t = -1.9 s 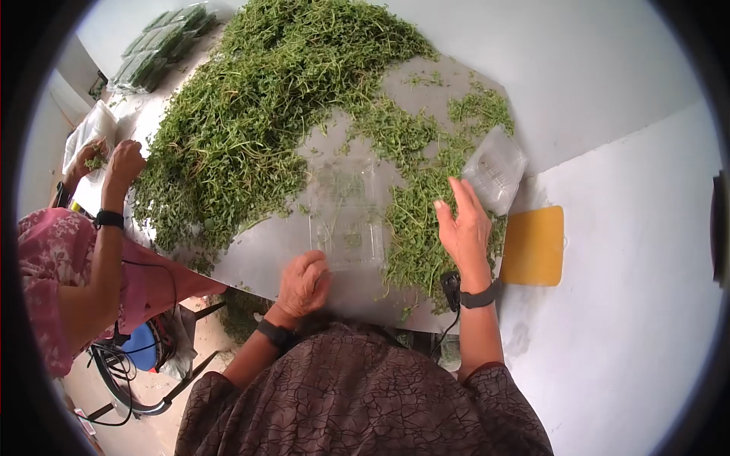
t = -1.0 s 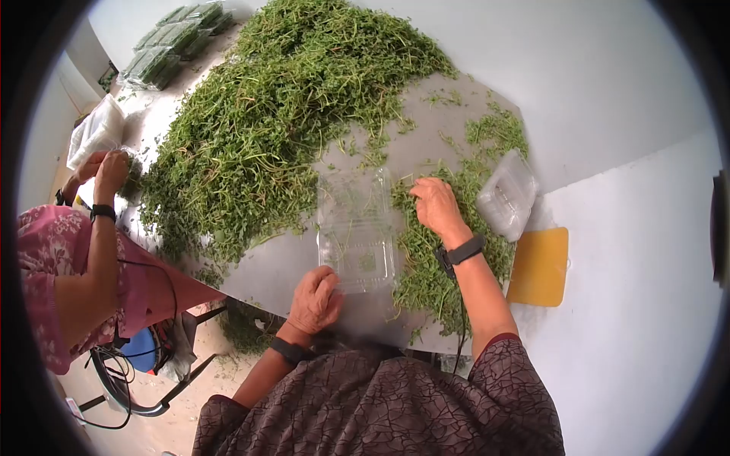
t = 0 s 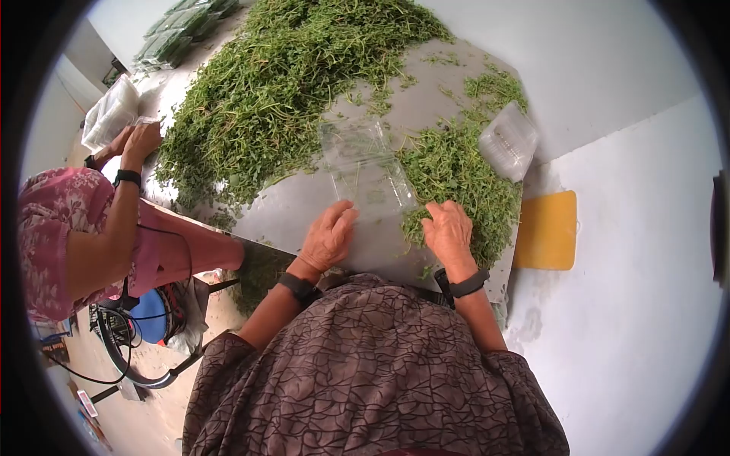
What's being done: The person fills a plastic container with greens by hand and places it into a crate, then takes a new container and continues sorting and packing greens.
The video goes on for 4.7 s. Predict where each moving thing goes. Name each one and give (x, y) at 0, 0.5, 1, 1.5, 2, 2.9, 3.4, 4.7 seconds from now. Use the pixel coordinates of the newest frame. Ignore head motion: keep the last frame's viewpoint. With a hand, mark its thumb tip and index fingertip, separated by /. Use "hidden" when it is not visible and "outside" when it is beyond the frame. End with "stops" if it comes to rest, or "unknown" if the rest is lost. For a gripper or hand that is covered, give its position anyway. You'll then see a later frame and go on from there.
small leafy green sprig: hidden (458, 203) (414, 199) (373, 196) (373, 196) hidden hidden hidden
left hand: (347, 228)/(356, 211) (347, 231)/(352, 207) (353, 233)/(359, 215) (351, 226)/(359, 210) (365, 238)/(368, 215) (365, 241)/(364, 219) (363, 240)/(362, 221) (358, 240)/(360, 224)
right hand: (426, 219)/(430, 210) (458, 201)/(458, 199) (432, 197)/(428, 195) (459, 239)/(460, 241) (464, 239)/(468, 242) (451, 200)/(454, 193) (450, 191)/(454, 192) (455, 182)/(461, 167)

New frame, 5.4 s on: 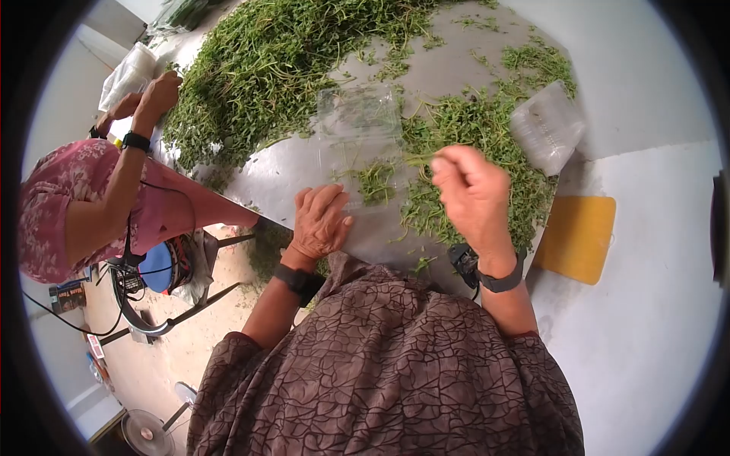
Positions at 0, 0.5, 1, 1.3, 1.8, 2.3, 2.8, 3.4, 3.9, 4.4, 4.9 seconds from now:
leafy green sprig: hidden hidden hidden (473, 183) (399, 163) hidden hidden hidden hidden hidden hidden
leafy green sprig: hidden hidden hidden hidden hidden hidden (429, 184) (383, 174) hidden hidden hidden
left hand: (348, 218)/(346, 195) (346, 216)/(347, 197) (347, 217)/(355, 198) (344, 216)/(349, 196) (344, 216)/(347, 198) (344, 214)/(344, 193) (343, 211)/(343, 192) (345, 215)/(341, 196) (338, 217)/(337, 196) (342, 208)/(350, 202) (354, 224)/(366, 212)
right hand: (435, 163)/(436, 159) (450, 199)/(453, 190) (461, 195)/(466, 201) (479, 184)/(480, 187) (416, 185)/(418, 182) (451, 206)/(453, 204) (436, 191)/(445, 192) (396, 191)/(401, 179) (430, 231)/(433, 224) (430, 262)/(444, 256) (479, 226)/(497, 214)

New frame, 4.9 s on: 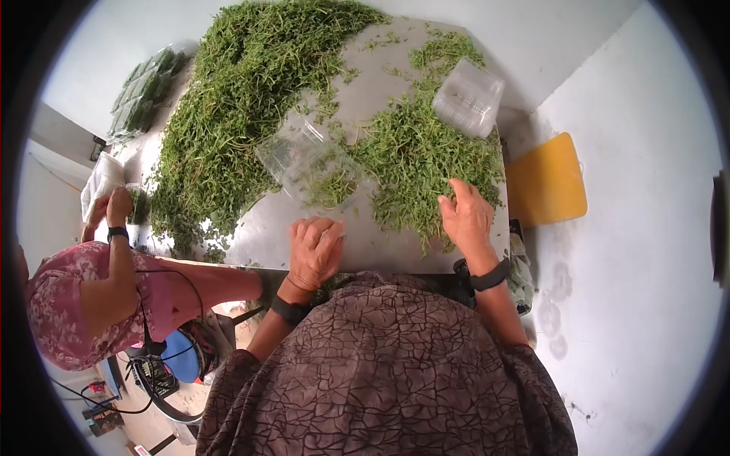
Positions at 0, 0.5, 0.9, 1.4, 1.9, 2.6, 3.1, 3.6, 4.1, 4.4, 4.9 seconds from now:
long-stemmed green sprig: hidden hidden hidden hidden (457, 174) (410, 225) (420, 258) (391, 211) (387, 231) (380, 236) hidden
left hand: (338, 241)/(343, 224) (336, 239)/(332, 214) (334, 239)/(331, 214) (333, 236)/(329, 211) (345, 232)/(348, 209) (396, 234)/(397, 233) (413, 265)/(408, 275) (380, 205)/(405, 200) (375, 219)/(394, 221) (385, 226)/(401, 225) (320, 171)/(315, 161)
right hand: (442, 201)/(452, 185) (403, 148)/(416, 118) (370, 149)/(376, 119) (429, 159)/(426, 148) (450, 170)/(441, 170) (419, 228)/(414, 220) (431, 206)/(431, 206) (394, 208)/(375, 176) (385, 239)/(370, 197) (378, 235)/(373, 192) (420, 204)/(409, 182)

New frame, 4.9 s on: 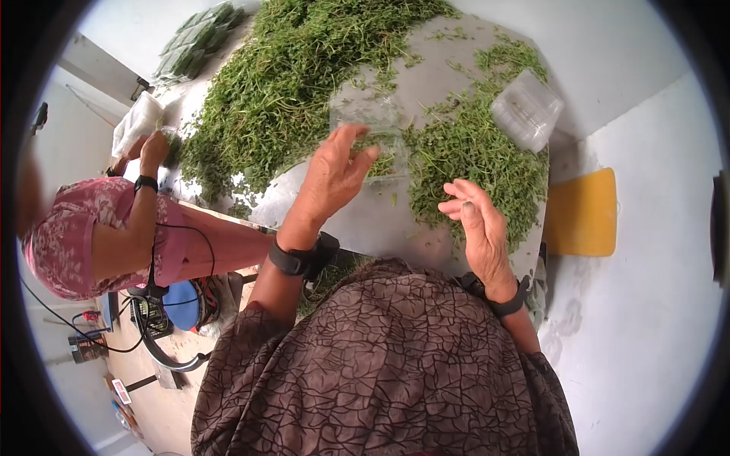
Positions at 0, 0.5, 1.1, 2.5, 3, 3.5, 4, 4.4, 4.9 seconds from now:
open clear plastic clamshell container: (370, 135) (367, 144) (359, 151) stops
left hand: (371, 148)/(367, 137) (357, 197)/(363, 188) (366, 217)/(365, 191) (370, 220)/(354, 192) stops
right hand: (467, 205)/(458, 179) (479, 203)/(483, 192) (478, 176)/(483, 177) (476, 166)/(478, 169) (476, 180)/(474, 178) (397, 261)/(401, 258) (445, 206)/(446, 203) (489, 172)/(491, 166) (484, 178)/(489, 176)

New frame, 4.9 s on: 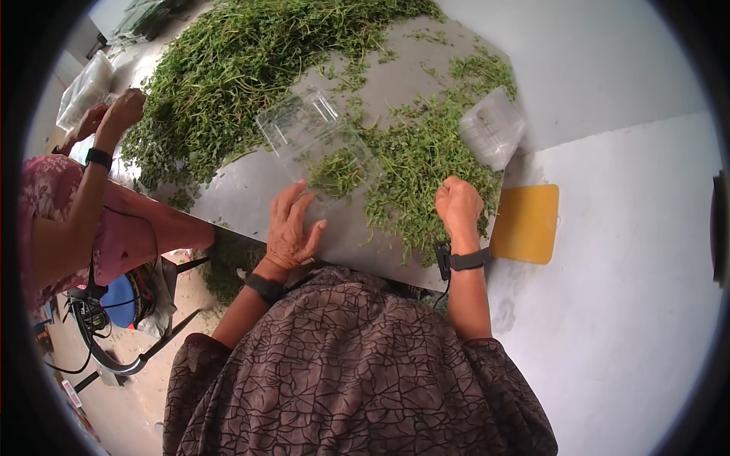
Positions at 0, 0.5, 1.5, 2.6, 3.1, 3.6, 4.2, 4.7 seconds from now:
leafy green sprig: (440, 184) (437, 156) hidden hidden hidden hidden hidden hidden
leafy green sprig: hidden hidden hidden hidden (444, 207) (420, 175) hidden hidden
right hand: (442, 189)/(447, 187) (436, 179)/(435, 180) (425, 215)/(432, 206) (459, 200)/(463, 207) (441, 210)/(449, 215) (424, 176)/(423, 180) (419, 201)/(429, 195) (438, 192)/(440, 197)

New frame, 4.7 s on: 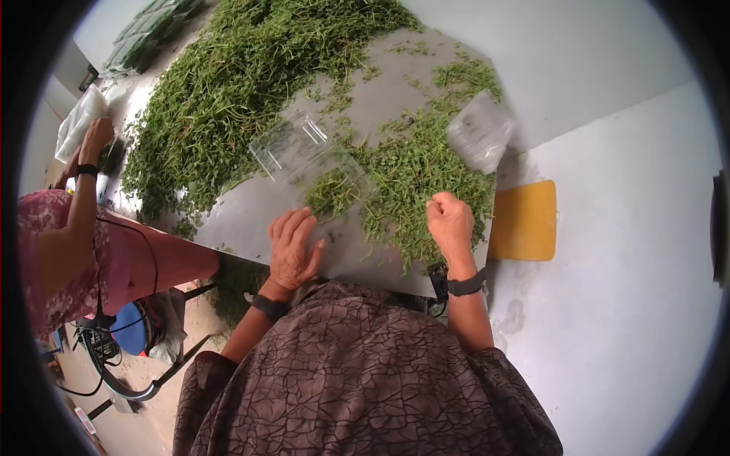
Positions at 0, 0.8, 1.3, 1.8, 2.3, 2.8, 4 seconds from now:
leafy green sprig: hidden hidden (429, 184) (455, 187) (372, 193) hidden hidden
right hand: (430, 202)/(434, 206) (429, 176)/(430, 182) (430, 187)/(433, 185) (457, 195)/(455, 193) (383, 195)/(390, 187) (413, 181)/(427, 173) (437, 211)/(430, 211)

